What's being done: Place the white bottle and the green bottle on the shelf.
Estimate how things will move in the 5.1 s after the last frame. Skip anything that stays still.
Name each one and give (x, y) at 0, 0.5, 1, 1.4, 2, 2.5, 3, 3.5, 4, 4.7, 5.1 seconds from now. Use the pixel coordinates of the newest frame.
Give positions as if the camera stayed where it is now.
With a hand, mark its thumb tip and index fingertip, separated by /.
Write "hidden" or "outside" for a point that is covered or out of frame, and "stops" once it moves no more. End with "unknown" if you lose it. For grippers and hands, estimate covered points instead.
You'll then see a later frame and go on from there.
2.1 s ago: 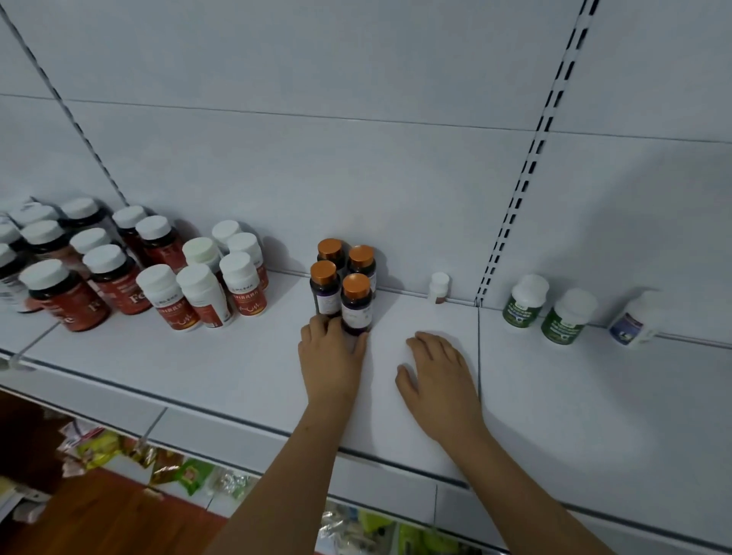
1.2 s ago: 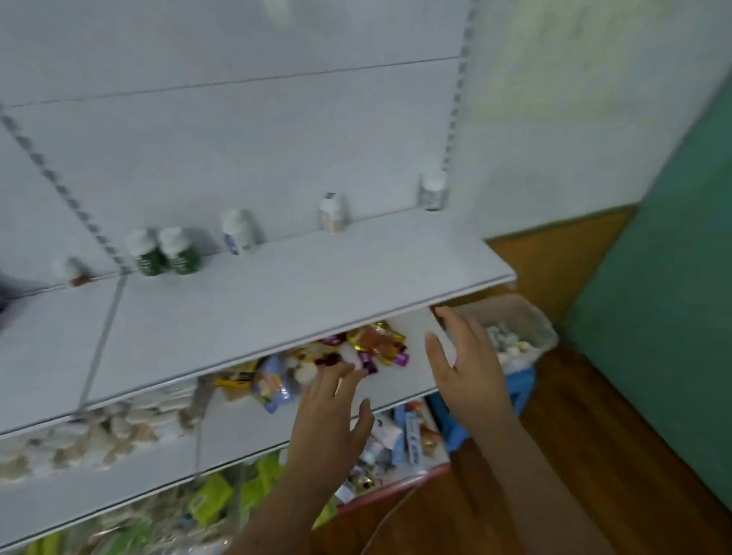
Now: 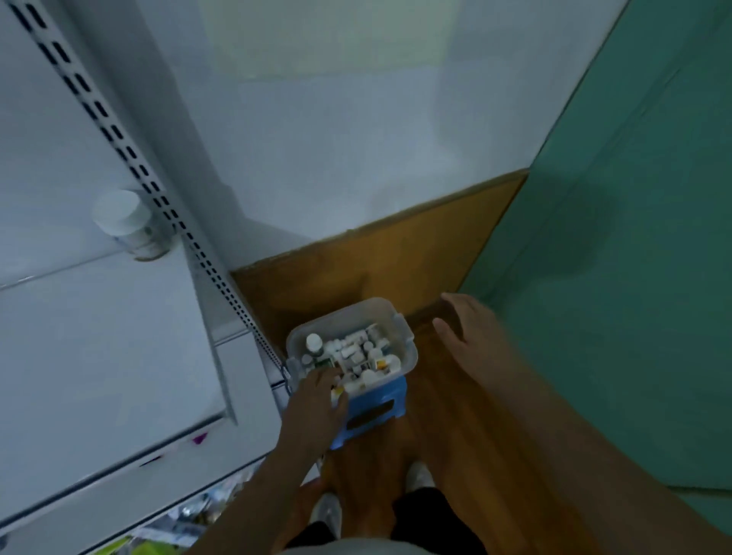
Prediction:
white bottle with green label: (315, 344) (315, 344) (315, 344) (312, 342) (317, 338) (336, 281) (226, 399) hidden outside outside outside
white bottle with blue-purple label: hidden (369, 373) (369, 373) (367, 376) (373, 336) (385, 237) (276, 222) hidden outside outside outside
left hand: (346, 391)/(337, 374) (329, 374)/(317, 370) (323, 358)/(307, 359) (318, 334)/(304, 341) (321, 330)/(313, 338) (309, 281)/(310, 277) (93, 398)/(185, 346) unknown
right hand: (436, 317)/(444, 295) (408, 303)/(402, 291) (387, 360)/(376, 348) (371, 381)/(354, 370) (372, 336)/(369, 326) (382, 203)/(372, 217) (239, 128)/(213, 208) unknown

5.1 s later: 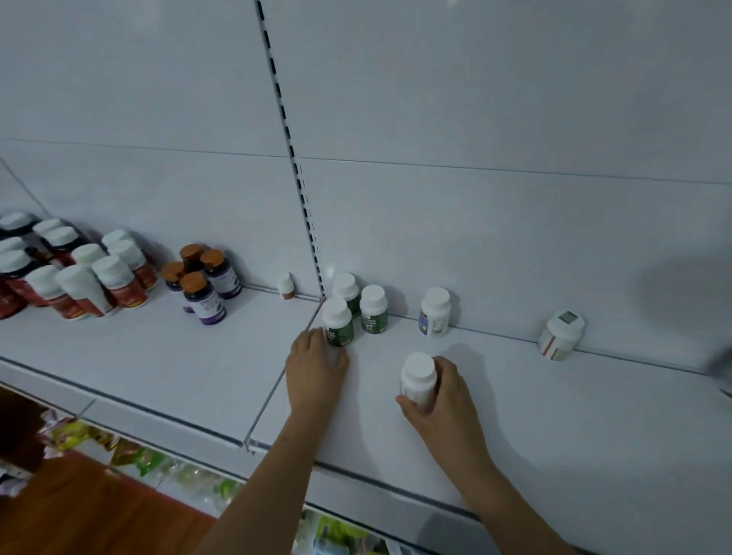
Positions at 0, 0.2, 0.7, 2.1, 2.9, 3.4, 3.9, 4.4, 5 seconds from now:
white bottle with blue-purple label: (419, 381) (428, 378) (453, 344) hidden hidden hidden hidden hidden hidden
left hand: (340, 354)/(326, 338) (341, 364)/(318, 340) (343, 383)/(325, 350) outside outside outside outside/(644, 541) outside/(637, 548) outside
right hand: (397, 399)/(426, 365) (409, 403)/(436, 383) (445, 377)/(471, 366) unknown

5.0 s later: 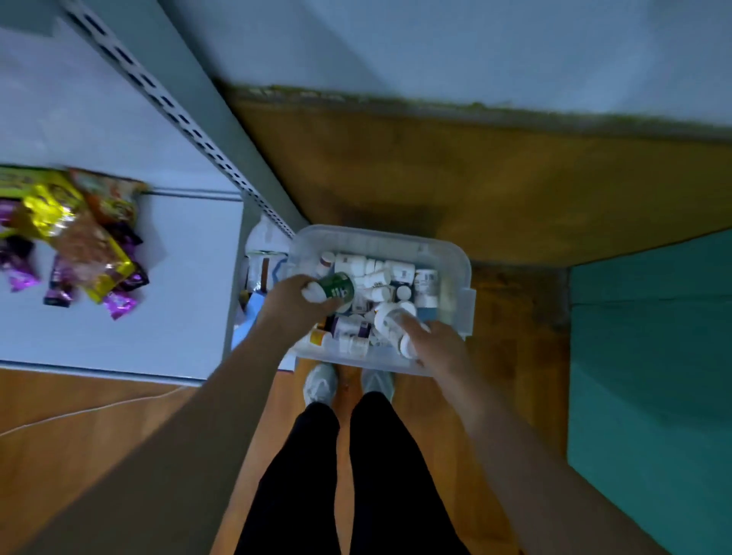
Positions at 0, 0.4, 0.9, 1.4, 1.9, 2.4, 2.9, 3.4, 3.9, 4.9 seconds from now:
white bottle with green label: (329, 289) (142, 401) hidden hidden hidden hidden outside outside stops
wide white jar with barcode lid: (396, 324) (269, 362) hidden hidden hidden outside stops
left hand: (341, 300)/(316, 283) (170, 424)/(127, 385) unknown
right hand: (401, 312)/(406, 334) (286, 372)/(283, 342) unknown

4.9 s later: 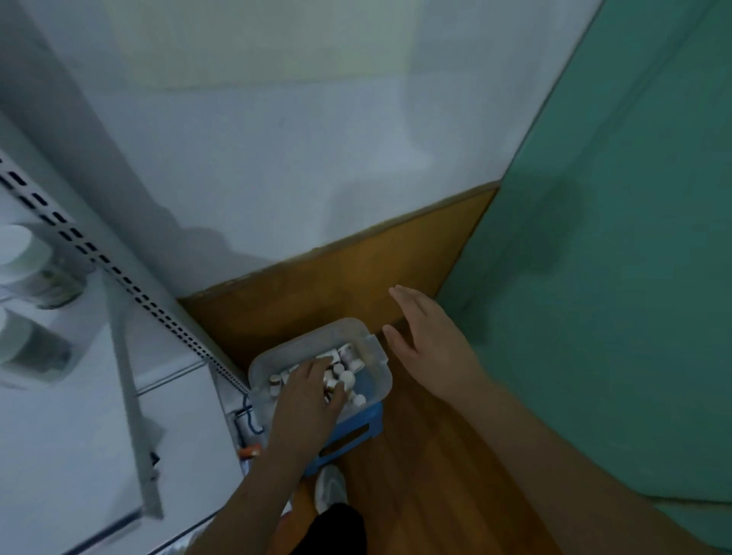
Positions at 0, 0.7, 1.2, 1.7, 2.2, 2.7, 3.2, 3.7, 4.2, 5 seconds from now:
purple bottle with orange cap: (311, 406) (311, 406) (317, 403) (313, 404) (300, 352) (262, 313) outside outside outside outside
wide white jar with barcode lid: hidden (345, 337) (344, 353) (351, 361) (332, 319) (317, 258) (130, 367) outside outside outside
left hand: (343, 379)/(333, 362) (303, 403)/(288, 402) (315, 414)/(302, 396) (313, 415)/(299, 402) (314, 361)/(291, 358) (281, 317)/(247, 311) outside outside outside outside
right hand: (386, 323)/(394, 285) (357, 355)/(347, 328) (353, 360)/(337, 341) (354, 360)/(341, 344) (327, 318)/(330, 306) (326, 233)/(304, 250) (90, 431)/(104, 360) outside outside outside

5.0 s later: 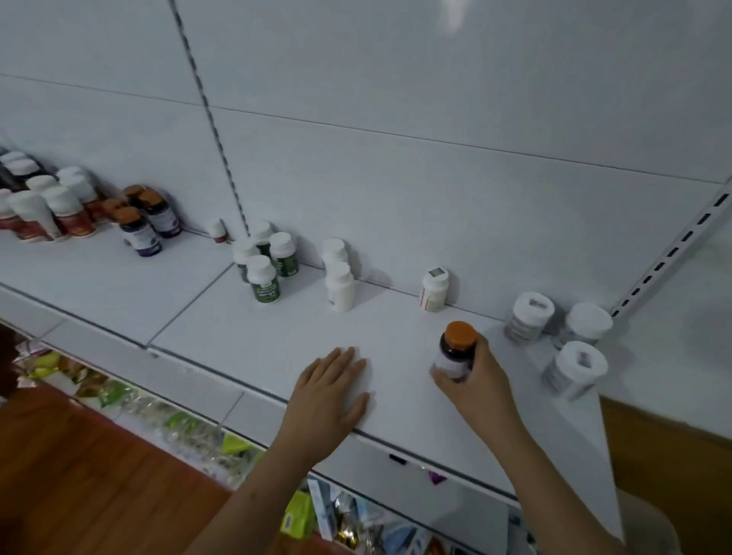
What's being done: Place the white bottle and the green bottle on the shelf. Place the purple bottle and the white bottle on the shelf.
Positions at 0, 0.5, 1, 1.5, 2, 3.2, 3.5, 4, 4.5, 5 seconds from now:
purple bottle with orange cap: (455, 351) (236, 350) (113, 266) (95, 241) (101, 243) stops
left hand: (366, 391)/(363, 359) (168, 416)/(165, 382) (63, 318)/(65, 302) (54, 268)/(58, 257) (65, 268)/(81, 256) outside outside outside outside outside
right hand: (429, 370)/(457, 337) (218, 373)/(236, 343) (95, 281)/(115, 260) (76, 251)/(102, 231) (100, 276)/(122, 261) outside unknown

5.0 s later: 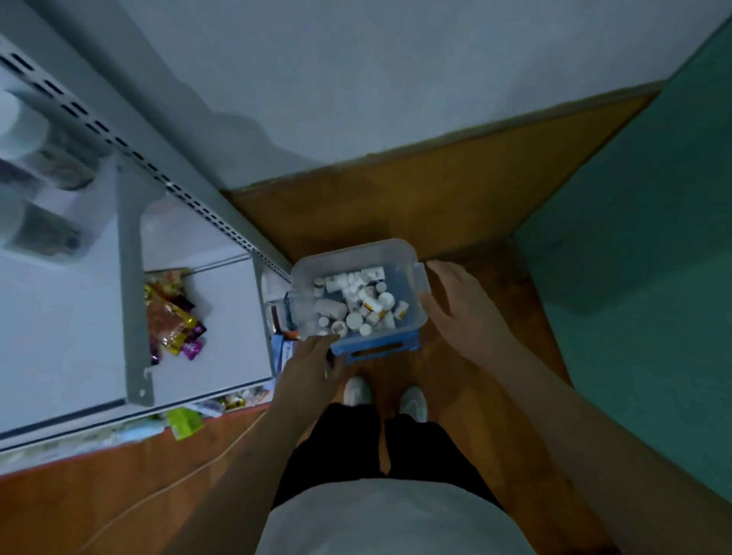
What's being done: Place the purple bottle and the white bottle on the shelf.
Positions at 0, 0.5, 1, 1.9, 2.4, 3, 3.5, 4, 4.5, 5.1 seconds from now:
white bottle with blue-purple label: (331, 309) (331, 309) (334, 303) (346, 292) (343, 288) (218, 189) outside outside outside outside
white bottle with blue-purple label: (369, 275) (369, 275) (366, 276) (379, 273) (385, 254) (298, 166) outside outside outside outside
left hand: (346, 357)/(338, 339) (338, 307)/(332, 305) (343, 296)/(320, 300) (358, 288)/(342, 289) (356, 283)/(342, 285) (199, 187)/(222, 161) unknown
right hand: (419, 287)/(429, 262) (387, 271)/(393, 259) (374, 284)/(370, 268) (381, 281)/(387, 265) (389, 264)/(396, 253) (290, 181)/(294, 162) outside outside outside outside

